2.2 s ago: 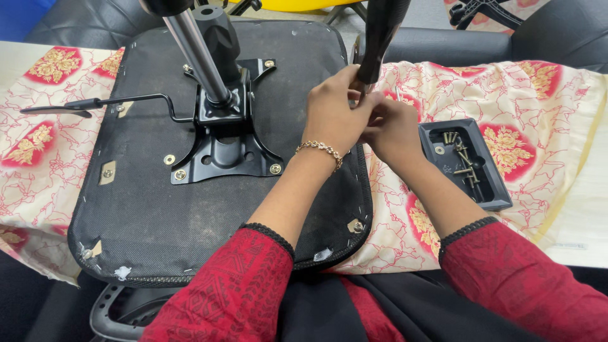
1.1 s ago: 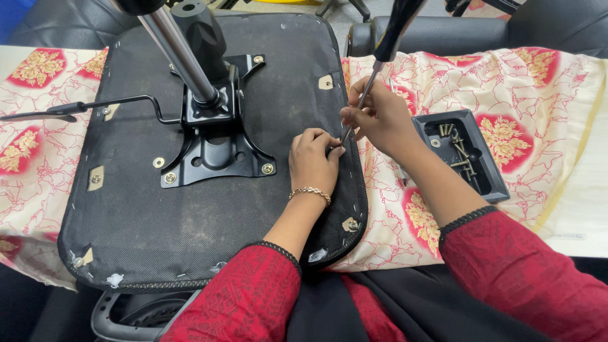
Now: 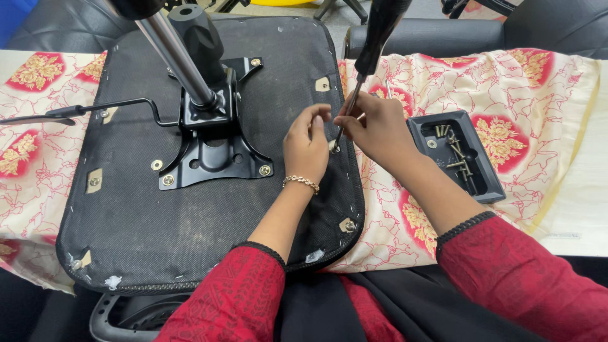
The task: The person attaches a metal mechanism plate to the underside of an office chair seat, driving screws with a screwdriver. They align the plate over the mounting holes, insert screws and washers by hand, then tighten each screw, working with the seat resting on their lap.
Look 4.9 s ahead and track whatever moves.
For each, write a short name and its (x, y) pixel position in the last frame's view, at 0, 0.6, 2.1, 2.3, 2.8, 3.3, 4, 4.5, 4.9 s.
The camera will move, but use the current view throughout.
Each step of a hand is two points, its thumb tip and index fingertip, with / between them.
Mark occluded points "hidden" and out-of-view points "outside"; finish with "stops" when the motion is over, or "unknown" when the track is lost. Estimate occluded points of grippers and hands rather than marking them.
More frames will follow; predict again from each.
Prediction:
large black-handled screwdriver: (362, 76) (358, 76) (320, 105) (280, 146) (265, 154) stops
brass screw: hidden hidden hidden hidden hidden hidden hidden (419, 106) (359, 136)
left hand: (319, 116)/(328, 108) (380, 78)/(353, 60) (331, 113)/(316, 108) (292, 149)/(279, 146) (271, 166)/(254, 142) (272, 167)/(257, 143) (270, 163)/(261, 146) stops
right hand: (339, 120)/(346, 117) (341, 127)/(348, 116) (374, 144)/(370, 134) (416, 147)/(415, 138) (434, 139)/(436, 129) (432, 133)/(436, 128) (433, 136)/(439, 130) (411, 113)/(409, 103) (353, 138)/(351, 138)

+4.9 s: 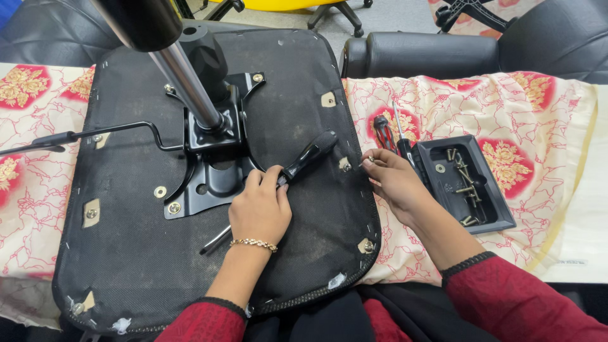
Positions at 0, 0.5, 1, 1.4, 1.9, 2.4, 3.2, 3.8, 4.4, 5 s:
large black-handled screwdriver: (282, 180) (280, 185) (281, 189) (283, 185) (281, 183) (280, 182) (281, 182) (279, 183) (279, 182) (308, 139)
brass screw: (371, 160) (371, 170) (377, 175) (375, 158) (353, 121) (341, 111) (340, 110) stops
left hand: (284, 186)/(278, 169) (284, 191)/(278, 176) (284, 196)/(281, 181) (287, 190)/(282, 177) (286, 188)/(278, 174) (285, 187)/(278, 174) (286, 187)/(278, 174) (284, 187)/(278, 174) (285, 187)/(277, 174) (307, 157)/(306, 132)
right hand: (365, 162)/(363, 161) (363, 172)/(361, 173) (369, 179)/(365, 175) (364, 160)/(366, 155) (353, 124)/(349, 117) (343, 112)/(342, 107) (343, 105)/(339, 103) (343, 116)/(332, 100) (352, 123)/(342, 87) (339, 134)/(326, 155)

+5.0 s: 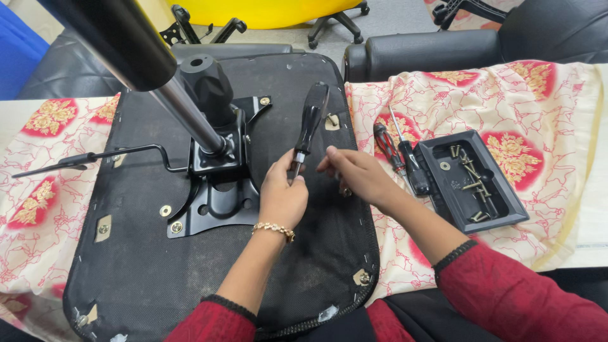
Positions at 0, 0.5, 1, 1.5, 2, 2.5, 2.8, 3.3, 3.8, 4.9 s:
large black-handled screwdriver: (299, 157) (368, 129) (371, 122) (380, 110) (407, 88) (416, 75) (418, 66) (418, 61) (412, 62) (412, 57)
left hand: (298, 175)/(298, 149) (336, 141)/(347, 118) (338, 122)/(329, 113) (331, 123)/(329, 113) (332, 122)/(334, 108) (337, 123)/(334, 119) (334, 121)/(330, 118) (334, 120)/(332, 116) (330, 121)/(330, 114) (329, 122)/(327, 105)
right hand: (331, 150)/(321, 171) (355, 143)/(354, 146) (359, 148)/(355, 133) (364, 148)/(369, 118) (373, 118)/(381, 107) (376, 100)/(391, 86) (369, 111)/(398, 69) (375, 107)/(384, 97) (368, 108)/(379, 94) (364, 97)/(376, 84)

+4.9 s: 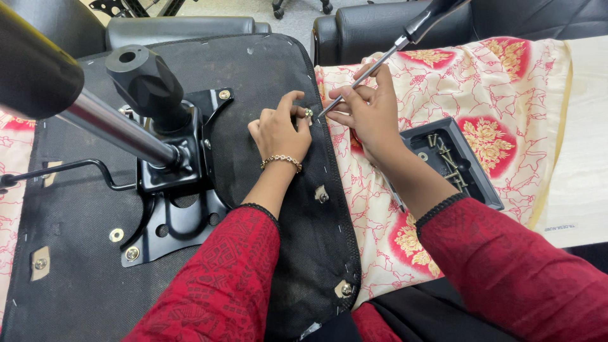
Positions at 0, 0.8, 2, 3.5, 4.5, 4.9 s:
large black-handled screwdriver: (401, 43) (377, 34) (317, 22) (326, 30) (324, 21) (353, 31)
left hand: (305, 118)/(303, 97) (309, 117)/(305, 114) (309, 118)/(303, 111) (302, 120)/(309, 109) (304, 120)/(305, 104) (307, 118)/(308, 110)
right hand: (345, 90)/(359, 74) (327, 83)/(341, 63) (309, 84)/(311, 75) (299, 89)/(317, 84) (305, 89)/(304, 87) (305, 90)/(322, 90)

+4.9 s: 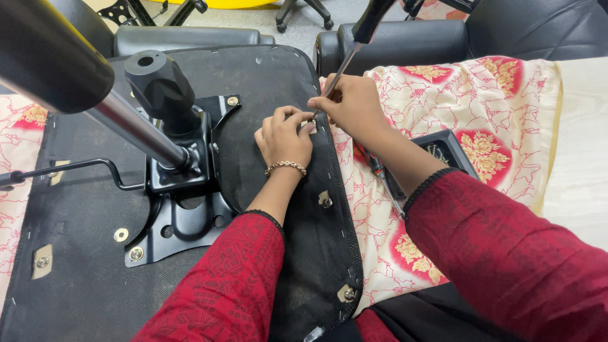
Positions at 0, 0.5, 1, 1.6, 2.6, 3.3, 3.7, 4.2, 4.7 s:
large black-handled screwdriver: (357, 46) (335, 38) (340, 44) (337, 44) (325, 47) (315, 49) (317, 52) (313, 48) (317, 45)
left hand: (311, 127)/(312, 119) (293, 94)/(297, 82) (345, 59)/(337, 48) (348, 65)/(330, 55) (325, 70)/(320, 60) (319, 68)/(321, 64) (323, 69)/(314, 66) (325, 74)/(322, 62) (323, 70)/(317, 58)
right hand: (311, 100)/(326, 100) (310, 99)/(326, 99) (319, 103)/(325, 95) (327, 97)/(336, 95) (306, 95)/(317, 90) (310, 101)/(320, 90) (311, 102)/(319, 98) (312, 100)/(314, 94) (318, 99)/(315, 96)

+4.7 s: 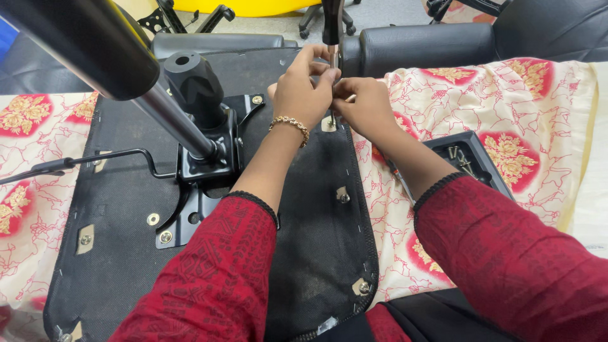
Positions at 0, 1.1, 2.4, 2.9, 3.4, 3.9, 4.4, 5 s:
large black-handled screwdriver: (332, 48) (333, 52) (332, 52) (332, 64) (379, 45) (371, 57) (352, 53) (338, 48)
left hand: (336, 70)/(331, 60) (336, 67)/(338, 60) (333, 62)/(334, 62) (344, 72)/(338, 65) (324, 129)/(323, 114) (325, 147)/(326, 121) (325, 148)/(322, 124) (311, 121)/(320, 110)
right hand: (332, 99)/(329, 96) (327, 97)/(327, 88) (333, 92)/(329, 88) (325, 100)/(332, 89) (347, 83)/(345, 87) (344, 91)/(339, 91) (331, 92)/(333, 93) (321, 88)/(328, 92)

